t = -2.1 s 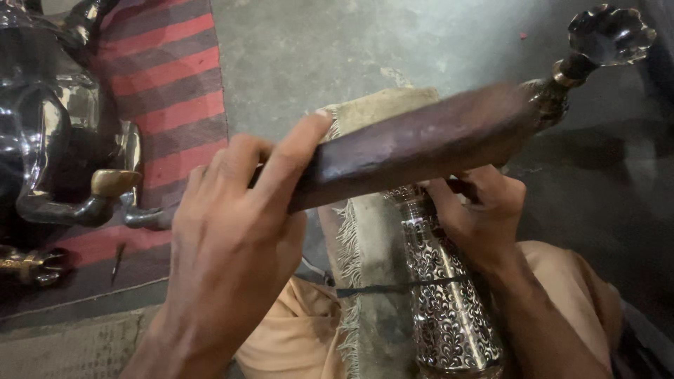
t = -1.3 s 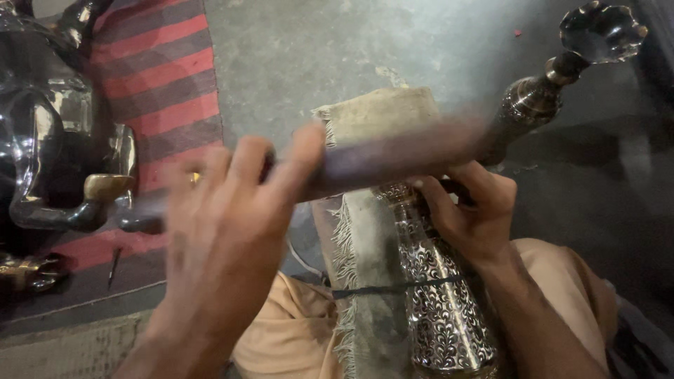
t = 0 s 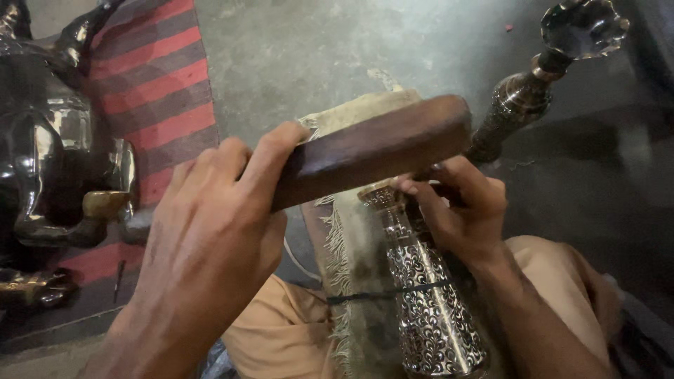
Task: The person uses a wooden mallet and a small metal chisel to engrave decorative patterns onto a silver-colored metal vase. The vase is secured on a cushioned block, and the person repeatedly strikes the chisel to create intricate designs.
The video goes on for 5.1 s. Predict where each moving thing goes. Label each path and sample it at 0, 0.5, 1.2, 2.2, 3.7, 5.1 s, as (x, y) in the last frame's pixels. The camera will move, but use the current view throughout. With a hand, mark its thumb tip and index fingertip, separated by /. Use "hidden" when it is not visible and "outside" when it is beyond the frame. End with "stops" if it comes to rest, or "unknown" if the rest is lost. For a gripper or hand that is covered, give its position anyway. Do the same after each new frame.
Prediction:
dark wooden mallet: (311, 171) (332, 169) (276, 171) (320, 145) (288, 136) (337, 129)
small metal chisel: (434, 181) (436, 185) (438, 191) (418, 172) hidden (421, 167)
left hand: (269, 206)/(292, 133) (273, 167)/(326, 117) (268, 163)/(312, 113) (278, 168)/(309, 112) (282, 142)/(346, 80) (297, 147)/(336, 87)

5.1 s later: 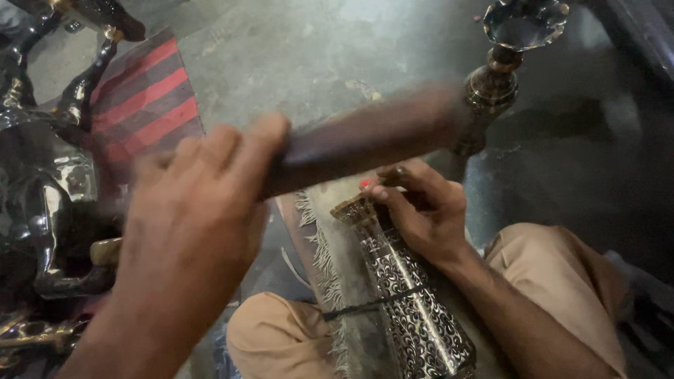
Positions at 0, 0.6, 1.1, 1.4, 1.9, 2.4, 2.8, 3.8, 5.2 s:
dark wooden mallet: (290, 161) (291, 159) (252, 195) (262, 316) (296, 340) (301, 367) outside outside outside
small metal chisel: (388, 177) (390, 179) (409, 164) (456, 171) (468, 332) (453, 369) (432, 362) (396, 362) (402, 360)
left hand: (256, 183)/(279, 125) (246, 171)/(283, 127) (218, 230)/(228, 180) (281, 338)/(248, 300) (319, 359)/(295, 325) outside/(296, 352) outside/(325, 376) outside outside
right hand: (381, 188)/(379, 179) (384, 188)/(381, 179) (402, 169)/(403, 158) (443, 183)/(442, 172) (469, 358)/(452, 333) outside/(435, 361) outside/(420, 357) (418, 377)/(389, 354) (421, 373)/(393, 350)

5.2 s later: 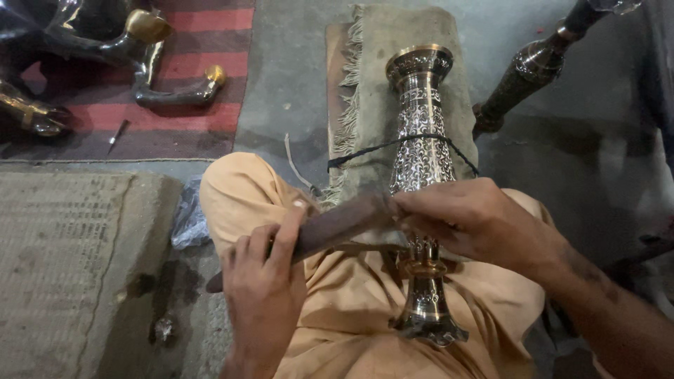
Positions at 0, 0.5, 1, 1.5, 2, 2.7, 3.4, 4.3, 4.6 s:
small metal chisel: (398, 212) (400, 212) (398, 213) (401, 216) (404, 219) (410, 218) (415, 218) hidden hidden
left hand: (298, 256)/(294, 209) (303, 253)/(292, 211) (303, 254)/(292, 211) (295, 257)/(292, 212) (304, 257)/(291, 210) (292, 250)/(301, 210) (293, 250)/(302, 206) (285, 246)/(305, 202) (289, 237)/(314, 196)
right hand: (409, 227)/(394, 201) (411, 231)/(393, 206) (413, 230)/(397, 204) (414, 229)/(395, 210) (417, 232)/(398, 211) (424, 229)/(403, 210) (423, 231)/(407, 213) (427, 236)/(411, 222) (421, 232)/(412, 225)

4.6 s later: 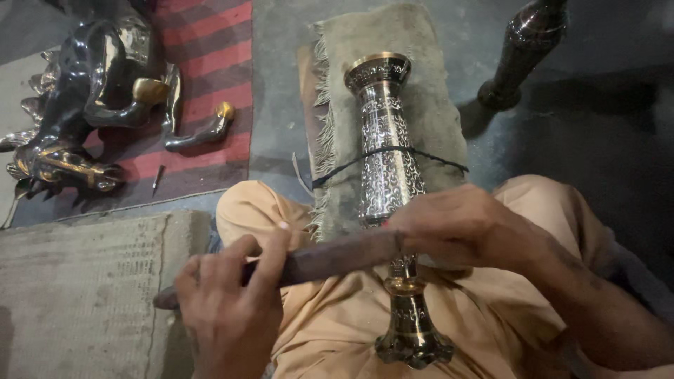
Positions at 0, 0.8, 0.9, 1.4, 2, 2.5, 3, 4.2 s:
dark wooden mallet: (290, 267) (283, 279) (282, 266) (293, 275) (277, 261) (310, 290) (301, 257) (276, 250)
small metal chisel: hidden (398, 247) (405, 242) (412, 245) (414, 248) (416, 250) hidden (512, 174)
left hand: (272, 265)/(274, 229) (262, 268)/(278, 231) (262, 267)/(275, 231) (262, 269)/(276, 223) (256, 261)/(278, 220) (272, 261)/(293, 214) (263, 255)/(303, 210) (275, 286)/(270, 234)
right hand: (407, 242)/(395, 237) (410, 255)/(395, 237) (411, 253)/(396, 234) (414, 251)/(400, 229) (415, 252)/(404, 232) (415, 247)/(405, 236) (418, 249)/(410, 235) (491, 183)/(497, 176)

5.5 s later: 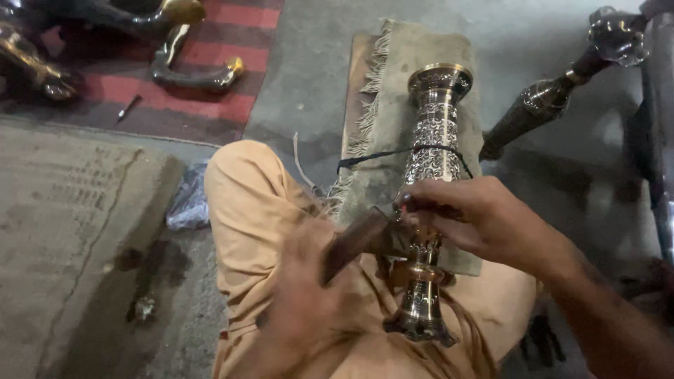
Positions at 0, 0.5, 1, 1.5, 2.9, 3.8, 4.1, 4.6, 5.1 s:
dark wooden mallet: (335, 256) (329, 242) (325, 240) (326, 234) (326, 233) (327, 234) (325, 223) (328, 231) (330, 229)
small metal chisel: (409, 202) (410, 203) (411, 203) (413, 203) hidden hidden (425, 215) hidden hidden
left hand: (355, 275)/(341, 230) (335, 282)/(316, 221) (313, 260)/(315, 214) (319, 260)/(302, 209) (299, 244)/(314, 205) (302, 239)/(319, 200) (310, 242)/(306, 194) (293, 234)/(318, 196) (291, 224)/(323, 188)
right hand: (415, 221)/(404, 196) (416, 225)/(403, 198) (419, 224)/(404, 199) (420, 226)/(404, 197) (426, 226)/(410, 197) (430, 228)/(416, 207) (430, 228)/(419, 203) (435, 231)/(419, 214) (435, 234)/(420, 216)

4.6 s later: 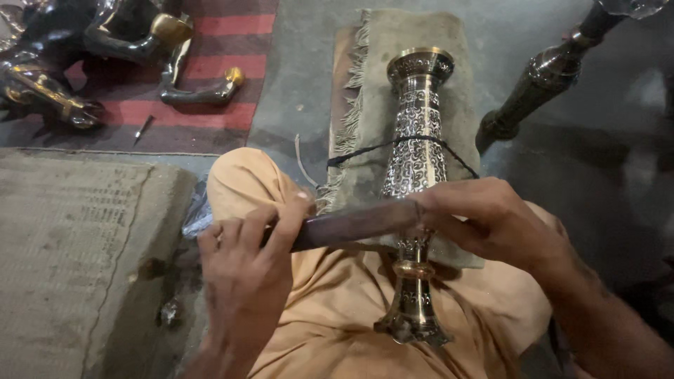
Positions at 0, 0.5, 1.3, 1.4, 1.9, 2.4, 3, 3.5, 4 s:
dark wooden mallet: (314, 233) (312, 232) (315, 229) (305, 233) (305, 238) (299, 225) (311, 230) (314, 224) (300, 216)
left hand: (282, 238)/(298, 199) (277, 229)/(297, 193) (276, 229)/(301, 192) (282, 234)/(297, 190) (287, 231)/(288, 184) (265, 226)/(296, 188) (272, 228)/(298, 179) (282, 222)/(314, 178) (269, 213)/(316, 176)
right hand: (425, 224)/(407, 207) (425, 227)/(407, 210) (424, 227)/(410, 208) (422, 228)/(408, 211) (414, 229)/(402, 216) (411, 230)/(401, 216) (419, 231)/(406, 209) stops

